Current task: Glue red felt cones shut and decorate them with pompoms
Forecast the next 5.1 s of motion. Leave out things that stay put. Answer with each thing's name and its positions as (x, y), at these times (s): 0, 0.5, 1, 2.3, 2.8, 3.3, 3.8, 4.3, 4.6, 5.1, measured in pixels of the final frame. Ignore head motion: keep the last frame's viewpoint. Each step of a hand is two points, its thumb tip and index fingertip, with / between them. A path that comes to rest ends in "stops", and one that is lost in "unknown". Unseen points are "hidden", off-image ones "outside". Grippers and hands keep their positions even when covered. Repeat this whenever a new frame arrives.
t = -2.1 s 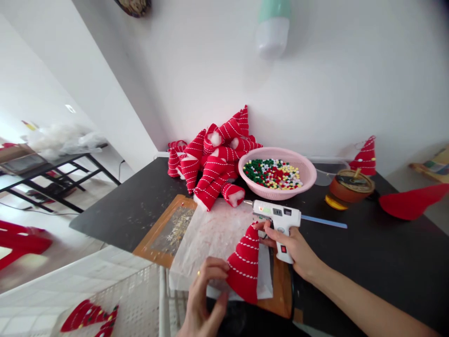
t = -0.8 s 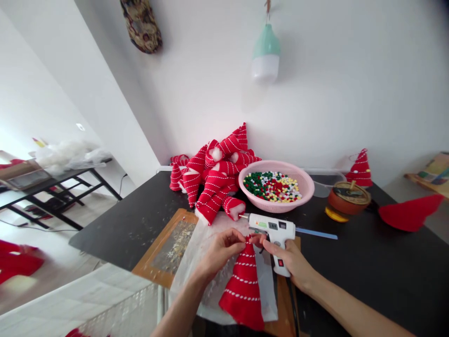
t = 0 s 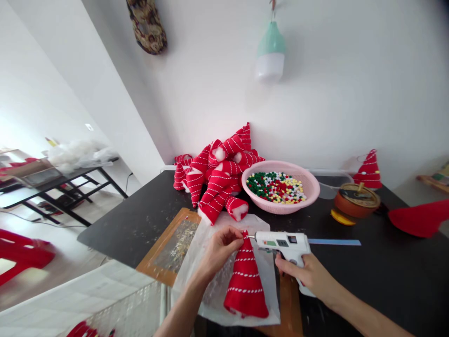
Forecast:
red felt cone with white stripes: (246, 282) (246, 281) (247, 280) (245, 274) (254, 260) (251, 264) (236, 268) (235, 268) (240, 266) (237, 263)
white hot glue gun: (289, 248) (289, 248) (289, 248) (371, 252) (364, 252) (356, 252) stops
left hand: (246, 240)/(241, 241) (247, 240)/(243, 242) (247, 240)/(243, 242) (243, 235)/(239, 237) (237, 235)/(239, 236) (243, 270)/(239, 256) (218, 285)/(224, 286) (224, 293)/(224, 280) (222, 273)/(228, 274) (219, 271)/(221, 267)
right hand: (275, 258)/(277, 261) (275, 258)/(276, 256) (275, 257)/(275, 255) (361, 250)/(353, 255) unknown

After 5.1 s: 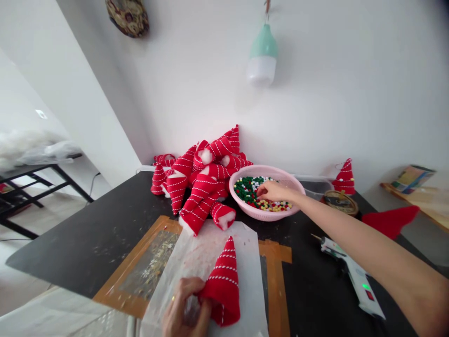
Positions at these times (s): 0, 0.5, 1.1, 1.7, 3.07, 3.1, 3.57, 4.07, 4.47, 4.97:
white pompom: hidden hidden hidden hidden hidden hidden hidden hidden (226, 249) (220, 268)
left hand: (202, 295)/(205, 291) (207, 294)/(210, 292) (207, 294)/(215, 290) (209, 295)/(215, 301) (210, 295)/(216, 275) (209, 294)/(214, 273) (209, 292)/(220, 275) (210, 297)/(222, 279) stops
right hand: (258, 198)/(259, 198) (256, 198)/(256, 195) (251, 192)/(251, 191) (223, 269)/(219, 267) (274, 191)/(277, 191) (276, 190)/(279, 190) (273, 196)/(274, 194) (274, 193)/(276, 193) (232, 245)/(230, 248) (225, 264)/(226, 270)

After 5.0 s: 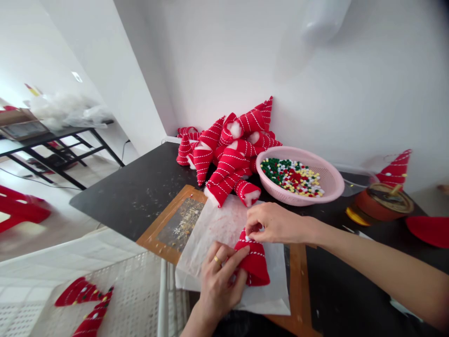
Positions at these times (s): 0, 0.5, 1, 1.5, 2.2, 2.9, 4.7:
red felt cone with white stripes: (251, 256) (251, 257) (252, 250) (252, 248) (250, 249) (242, 244) (240, 249)
white pompom: (247, 238) (248, 240) (249, 234) (249, 232) (243, 234) (233, 228) (231, 232)
left hand: (237, 262)/(250, 249) (236, 262)/(246, 241) (236, 257)/(249, 234) (235, 255)/(251, 252) (236, 259)/(246, 257) (227, 255)/(244, 248) (227, 269)/(241, 262)
right hand: (252, 235)/(252, 240) (252, 236)/(248, 243) (304, 176)/(298, 178) (299, 180)/(301, 177) (299, 180)/(303, 180) (278, 241)/(276, 245) (253, 238)/(248, 244)

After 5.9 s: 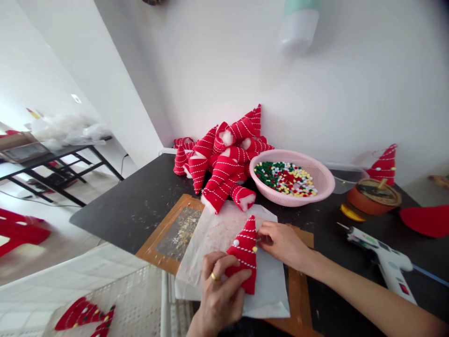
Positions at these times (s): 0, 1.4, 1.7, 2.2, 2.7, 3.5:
white pompom: (236, 242) (244, 241) (247, 242) (249, 244) (253, 246) (253, 248)
yellow pompom: (255, 249) (261, 253) (263, 254) (265, 254) stops
yellow pompom: hidden hidden hidden (282, 227) (267, 225) (261, 226)
left hand: (232, 276)/(249, 274) (244, 275)/(256, 279) (250, 280)/(258, 281) (248, 281)/(258, 280) (250, 289)/(259, 284) (249, 290)/(259, 284)
right hand: (263, 240)/(261, 246) (263, 237)/(261, 241) (266, 234)/(264, 239) (284, 229)/(284, 232) (269, 227)/(269, 229) (263, 226)/(263, 229)

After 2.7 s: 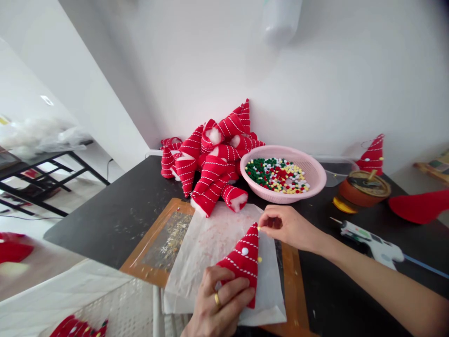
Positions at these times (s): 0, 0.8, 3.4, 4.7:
yellow pompom: (259, 227) (254, 228) (247, 233) (245, 234)
right hand: (262, 229)/(262, 231) (256, 228)/(255, 232) (259, 182)/(263, 181) (256, 243)/(251, 247)

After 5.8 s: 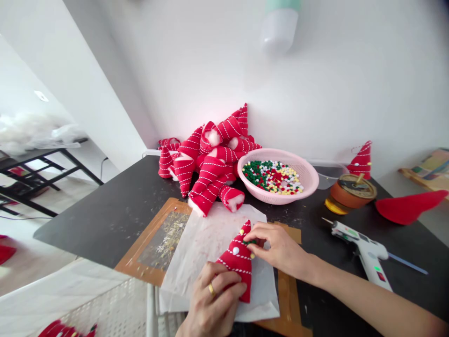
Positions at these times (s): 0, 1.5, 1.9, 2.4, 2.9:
left hand: (234, 288)/(247, 289) (240, 295)/(247, 292) (240, 295)/(249, 292) (240, 297)/(250, 294) (227, 288)/(240, 285)
right hand: (250, 247)/(243, 245) (256, 232)/(243, 226) (258, 229)/(244, 224) (281, 184)/(272, 179) (326, 215)/(317, 208)

